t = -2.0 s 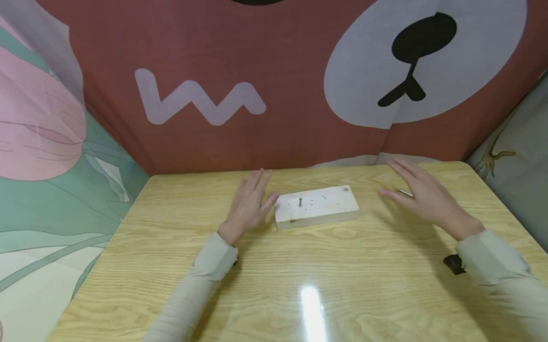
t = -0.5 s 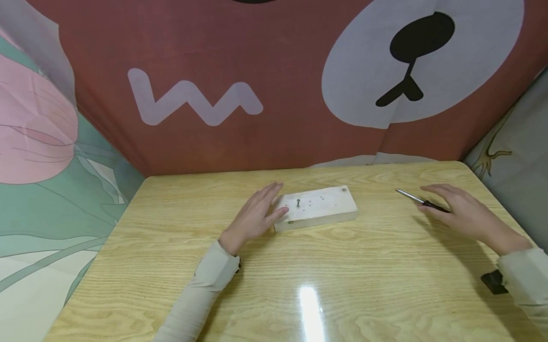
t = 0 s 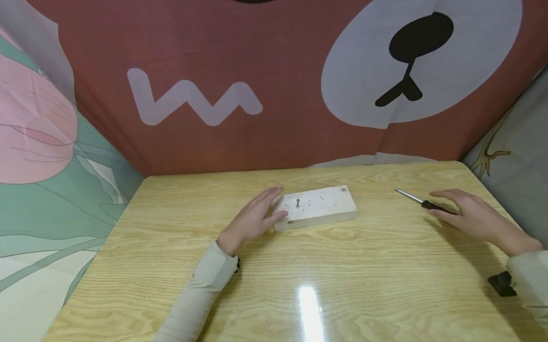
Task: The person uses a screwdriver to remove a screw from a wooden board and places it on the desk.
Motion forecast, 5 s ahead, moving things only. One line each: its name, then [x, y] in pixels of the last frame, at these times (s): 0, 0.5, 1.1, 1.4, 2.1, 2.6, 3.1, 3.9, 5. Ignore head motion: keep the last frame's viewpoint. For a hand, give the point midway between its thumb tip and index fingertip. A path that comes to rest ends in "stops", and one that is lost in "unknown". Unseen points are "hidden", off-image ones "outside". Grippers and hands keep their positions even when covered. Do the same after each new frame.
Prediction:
black-handled screwdriver: [426, 204] [426, 204] [428, 206] [427, 207] [425, 208] [421, 204] [411, 200] [395, 192] [373, 189]
right hand: [432, 203] [437, 209] [442, 213] [443, 213] [442, 213] [436, 208] [427, 203] [410, 197] [387, 194]

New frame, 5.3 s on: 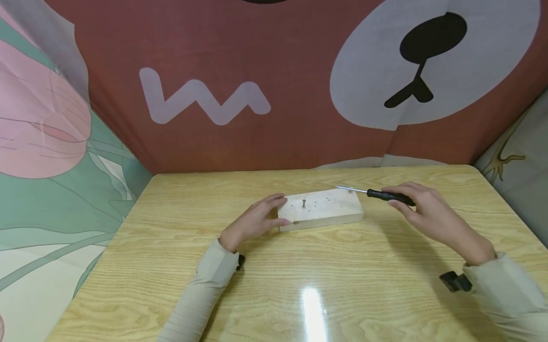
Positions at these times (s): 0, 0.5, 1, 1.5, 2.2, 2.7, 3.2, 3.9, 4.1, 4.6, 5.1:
black-handled screwdriver: [374, 194] [364, 191] [356, 190] [352, 189] [342, 181] [335, 177] [325, 180] [316, 183] [314, 182] [310, 180] [306, 179]
right hand: [389, 196] [378, 193] [370, 192] [362, 191] [352, 180] [343, 173] [329, 174] [318, 176] [316, 177] [312, 174] [307, 173]

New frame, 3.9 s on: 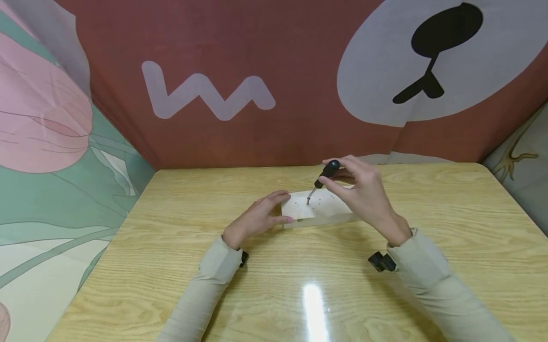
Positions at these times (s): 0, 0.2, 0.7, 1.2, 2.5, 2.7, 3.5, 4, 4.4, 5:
black-handled screwdriver: [322, 181] [320, 180] [316, 178] [312, 177] stops
right hand: [325, 174] [322, 175] [318, 171] [313, 170] stops

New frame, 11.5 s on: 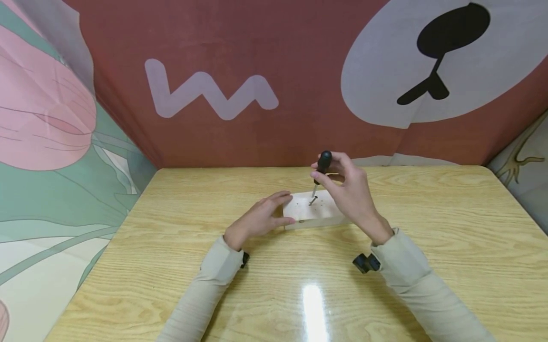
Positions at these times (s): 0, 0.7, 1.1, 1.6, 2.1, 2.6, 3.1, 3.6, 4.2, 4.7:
black-handled screwdriver: [319, 176] [330, 177] [342, 177] [352, 178] [359, 178] [363, 180] [364, 182] [367, 181] [372, 182] [381, 181]
small dark screw: [313, 200] [313, 200] [313, 200] [313, 200] [313, 200] [314, 199] [315, 199] [313, 201] [309, 198] [298, 196]
left hand: [297, 208] [297, 208] [298, 207] [301, 201] [309, 197] [318, 201] [320, 203] [318, 202] [313, 199] [302, 198]
right hand: [318, 166] [332, 169] [343, 171] [355, 172] [361, 173] [365, 177] [365, 179] [369, 178] [375, 179] [386, 179]

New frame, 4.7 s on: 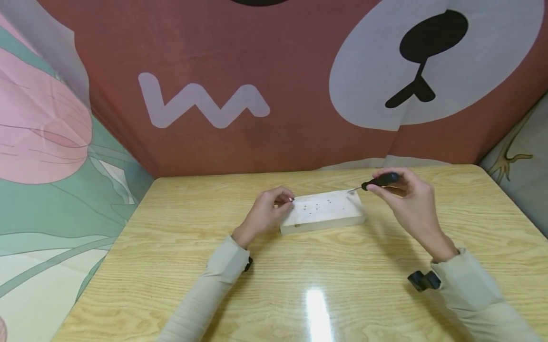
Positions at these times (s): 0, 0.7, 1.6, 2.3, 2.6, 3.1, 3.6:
black-handled screwdriver: [371, 183] [390, 192] [403, 192] [407, 195] [410, 195] [410, 197] [410, 205]
small dark screw: [292, 200] [276, 203] [255, 209] [253, 219] [253, 221] [253, 224] [250, 225]
left hand: [296, 202] [279, 206] [258, 213] [254, 223] [255, 223] [254, 227] [252, 227]
right hand: [376, 181] [396, 196] [408, 197] [414, 200] [419, 200] [427, 205] [425, 217]

